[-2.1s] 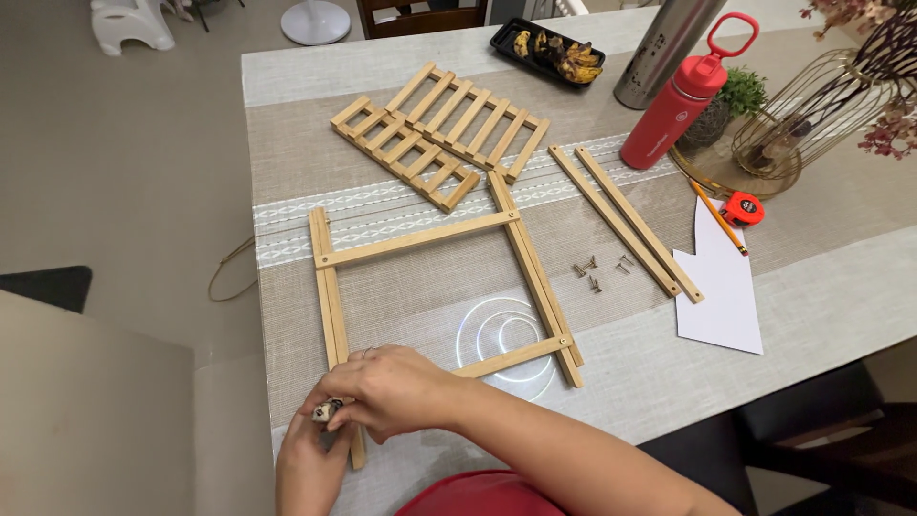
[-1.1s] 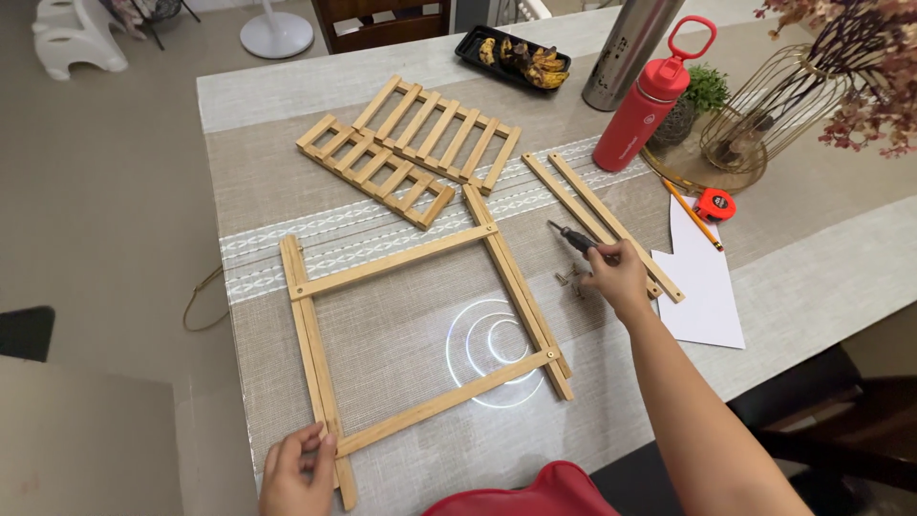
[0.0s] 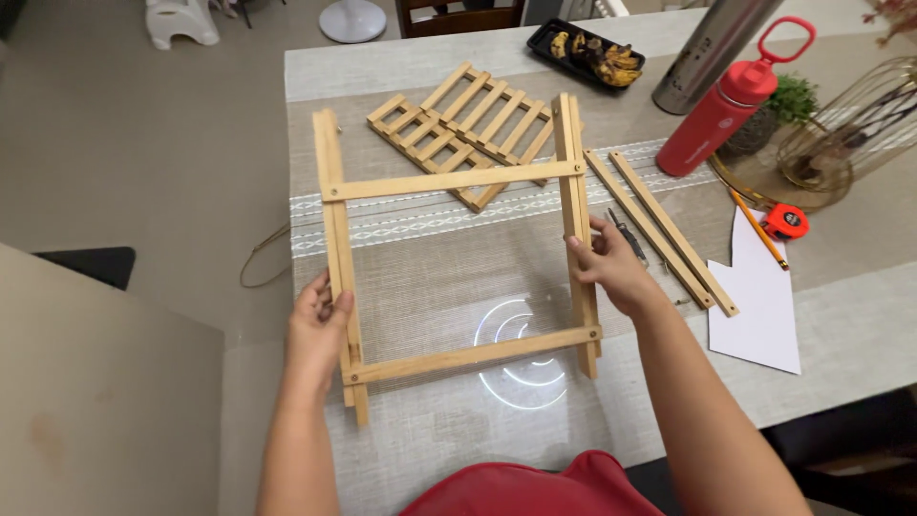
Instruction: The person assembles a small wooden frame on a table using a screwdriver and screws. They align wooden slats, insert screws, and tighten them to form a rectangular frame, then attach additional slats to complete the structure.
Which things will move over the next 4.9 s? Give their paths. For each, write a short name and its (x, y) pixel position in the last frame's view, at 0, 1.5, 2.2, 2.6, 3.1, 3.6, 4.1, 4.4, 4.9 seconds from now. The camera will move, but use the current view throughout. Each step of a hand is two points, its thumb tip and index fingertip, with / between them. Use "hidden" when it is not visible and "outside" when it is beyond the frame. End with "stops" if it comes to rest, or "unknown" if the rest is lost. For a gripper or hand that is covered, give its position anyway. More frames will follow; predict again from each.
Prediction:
wooden folding frame: (454, 179) (452, 220) (471, 211) (469, 221) (501, 250) (504, 267) (497, 258) (508, 255) (511, 258)
left hand: (350, 293)/(335, 273) (338, 318)/(322, 285) (386, 326)/(329, 277) (366, 325)/(339, 290) (377, 338)/(339, 277) (380, 347)/(361, 293) (354, 334)/(340, 281) (370, 343)/(339, 289) (378, 331)/(270, 264)
right hand: (568, 240)/(576, 224) (617, 244)/(602, 233) (604, 258)/(629, 216) (607, 258)/(616, 228) (616, 271)/(643, 198) (620, 270)/(624, 232) (611, 265)/(618, 280) (606, 278)/(617, 267) (611, 292)/(644, 244)

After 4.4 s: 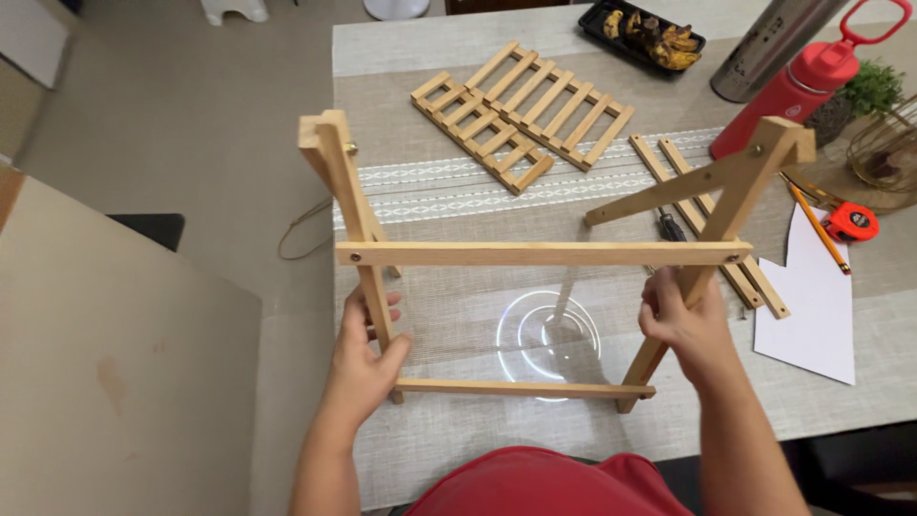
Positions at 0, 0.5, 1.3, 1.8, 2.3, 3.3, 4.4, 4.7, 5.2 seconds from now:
wooden folding frame: (545, 254) (547, 256) (517, 256) (513, 258) (510, 261) (525, 254) (480, 225) (476, 233) (465, 239)
left hand: (406, 333)/(378, 280) (414, 322)/(317, 254) (395, 286)/(379, 251) (388, 292)/(378, 260) (391, 296)/(381, 261) (394, 331)/(360, 268) (392, 314)/(356, 273) (400, 299)/(370, 279) (387, 306)/(358, 288)
right hand: (646, 280)/(658, 270) (650, 295)/(688, 246) (637, 287)/(676, 200) (639, 282)/(651, 212) (634, 277)/(655, 222) (683, 276)/(702, 232) (590, 264)/(613, 216) (576, 269)/(602, 227) (569, 265)/(592, 228)

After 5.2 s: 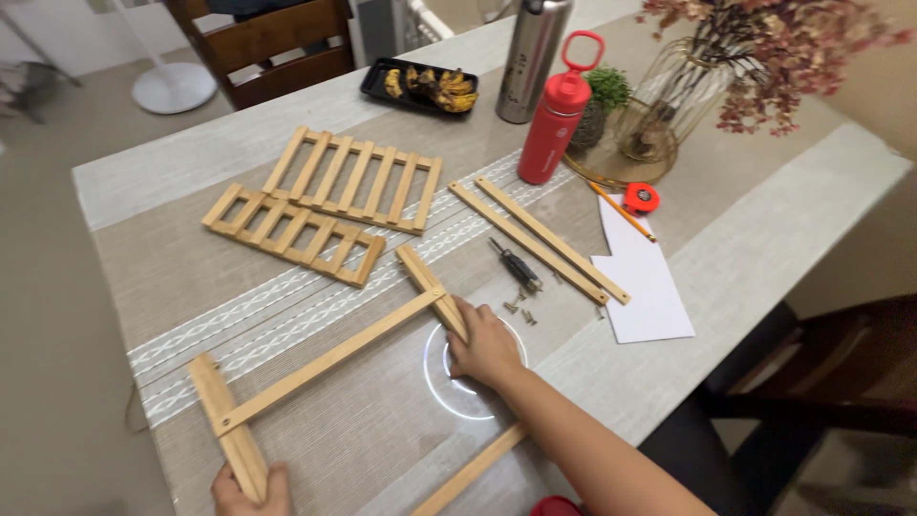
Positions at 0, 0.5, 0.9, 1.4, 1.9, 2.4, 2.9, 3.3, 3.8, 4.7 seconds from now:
wooden folding frame: (337, 355) (326, 356) (322, 367) (333, 354) (335, 354) (336, 355) (338, 352) (339, 352) stops
left hand: (277, 465)/(232, 462) (276, 454)/(241, 437) (276, 463)/(242, 444) (284, 465)/(239, 464) (286, 465)/(236, 468) (287, 467)/(239, 466) (286, 465)/(237, 465) (287, 464)/(239, 464) (288, 467)/(244, 464) (291, 467)/(249, 463)
right hand: (449, 345)/(457, 298) (461, 343)/(462, 306) (593, 334)/(592, 291) (611, 318)/(615, 283) (587, 300)/(584, 259) (574, 307)/(560, 273) (582, 317)/(572, 278) (560, 323)/(550, 278) (510, 348)/(490, 291) (456, 374)/(425, 343)

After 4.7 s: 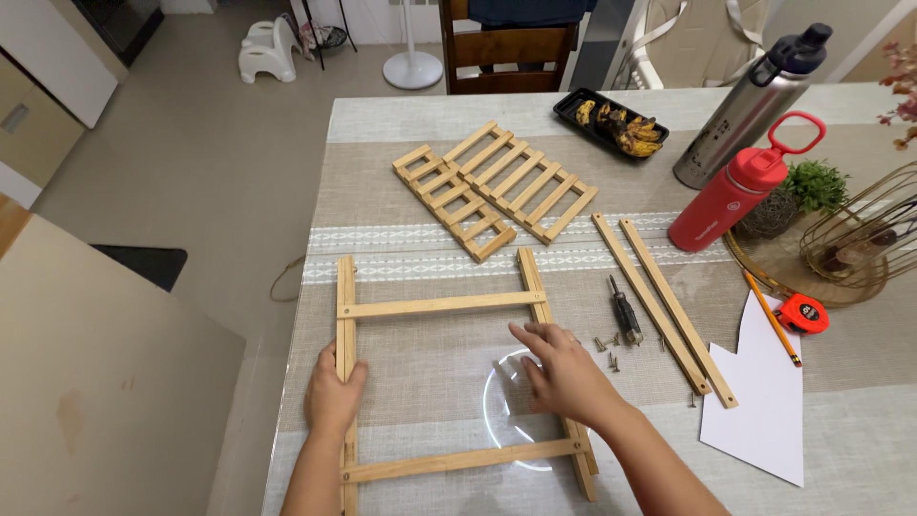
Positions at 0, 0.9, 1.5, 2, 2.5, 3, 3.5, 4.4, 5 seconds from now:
wooden folding frame: (441, 304) (437, 324) (439, 318) (438, 315) (439, 324) (441, 339) (450, 319) (444, 304) (425, 302)
narrow slatted wooden shelf: (454, 202) (440, 193) (435, 194) (412, 199) (419, 226) (435, 217) stops
left hand: (363, 365)/(337, 345) (364, 380)/(335, 359) (363, 371)/(336, 351) (362, 370)/(332, 352) (361, 380)/(332, 357) (361, 383)/(343, 360) (366, 373)/(340, 351) (343, 341)/(340, 344) (332, 338)/(337, 348)
right hand: (525, 365)/(510, 325) (457, 253)/(468, 223) (460, 269)/(476, 255) (449, 255)/(466, 249) (454, 235)/(465, 226) (497, 229)/(509, 200) (507, 242)/(508, 213) (580, 440)/(590, 395) (660, 418)/(648, 399)

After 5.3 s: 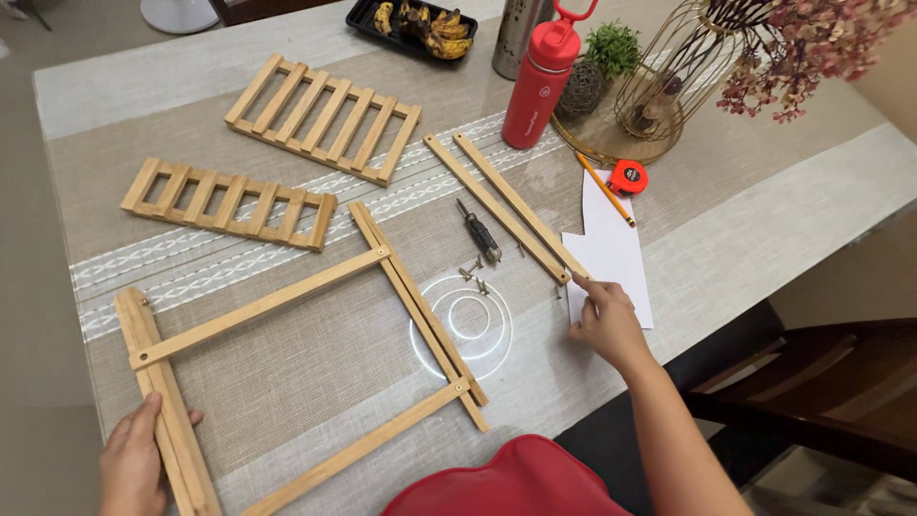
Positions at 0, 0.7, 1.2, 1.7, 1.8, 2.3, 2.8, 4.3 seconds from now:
wooden folding frame: (265, 305) (271, 306) (286, 323) (292, 330) (295, 331) (291, 316) (294, 304) (279, 306)
wide slatted wooden shelf: (325, 119) (325, 119) (325, 119) (322, 103) (321, 96) (321, 87) (377, 52) (323, 120)
left hand: (153, 397)/(172, 404) (158, 398)/(173, 408) (168, 416)/(173, 425) (173, 419)/(171, 431) (175, 420)/(175, 433) (179, 410)/(182, 417) (185, 393)/(187, 402) (171, 400)/(181, 400)
right hand: (582, 308)/(574, 279) (570, 277)/(574, 247) (450, 177)/(444, 153) (380, 170)/(355, 146) (370, 165)/(350, 139) (356, 130)/(367, 122) (430, 151)/(435, 138) (376, 172)/(368, 133)

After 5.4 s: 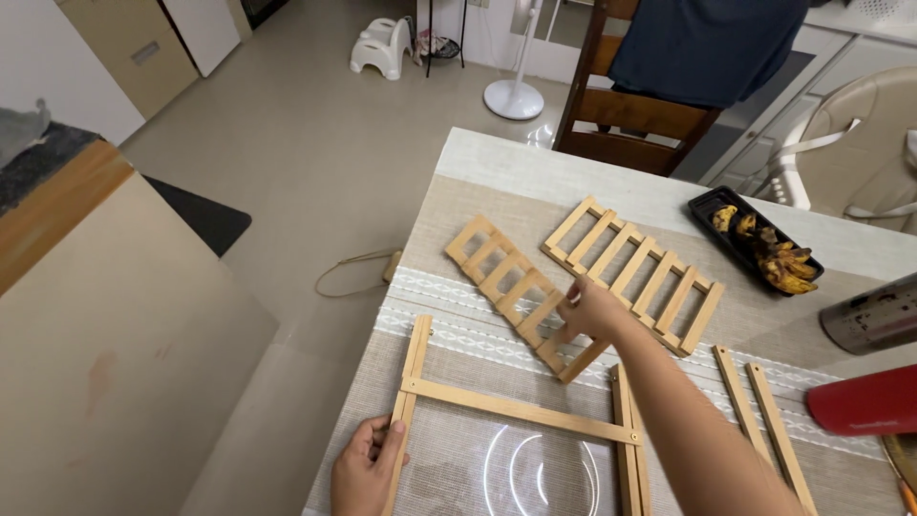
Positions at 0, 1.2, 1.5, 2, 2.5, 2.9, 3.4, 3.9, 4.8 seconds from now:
wooden folding frame: (519, 410) (517, 401) (517, 401) (527, 405) (534, 411) (526, 408) (527, 399) (512, 381) (569, 371)
narrow slatted wooden shelf: (524, 298) (658, 296) (677, 279) (628, 278) (551, 289) (535, 272) (547, 278) stops
left hand: (401, 422)/(397, 424) (402, 416)/(396, 418) (403, 416)/(396, 420) (406, 414)/(402, 416) (393, 420)/(404, 425) (388, 420)/(399, 423) (408, 414)/(404, 411) outside/(371, 469) (403, 509)/(405, 488)
right hand: (556, 319)/(566, 299) (633, 379)/(623, 348) (684, 330)/(648, 318) (647, 323)/(624, 326) (569, 312)/(564, 302) (558, 314)/(574, 279) outside outside outside

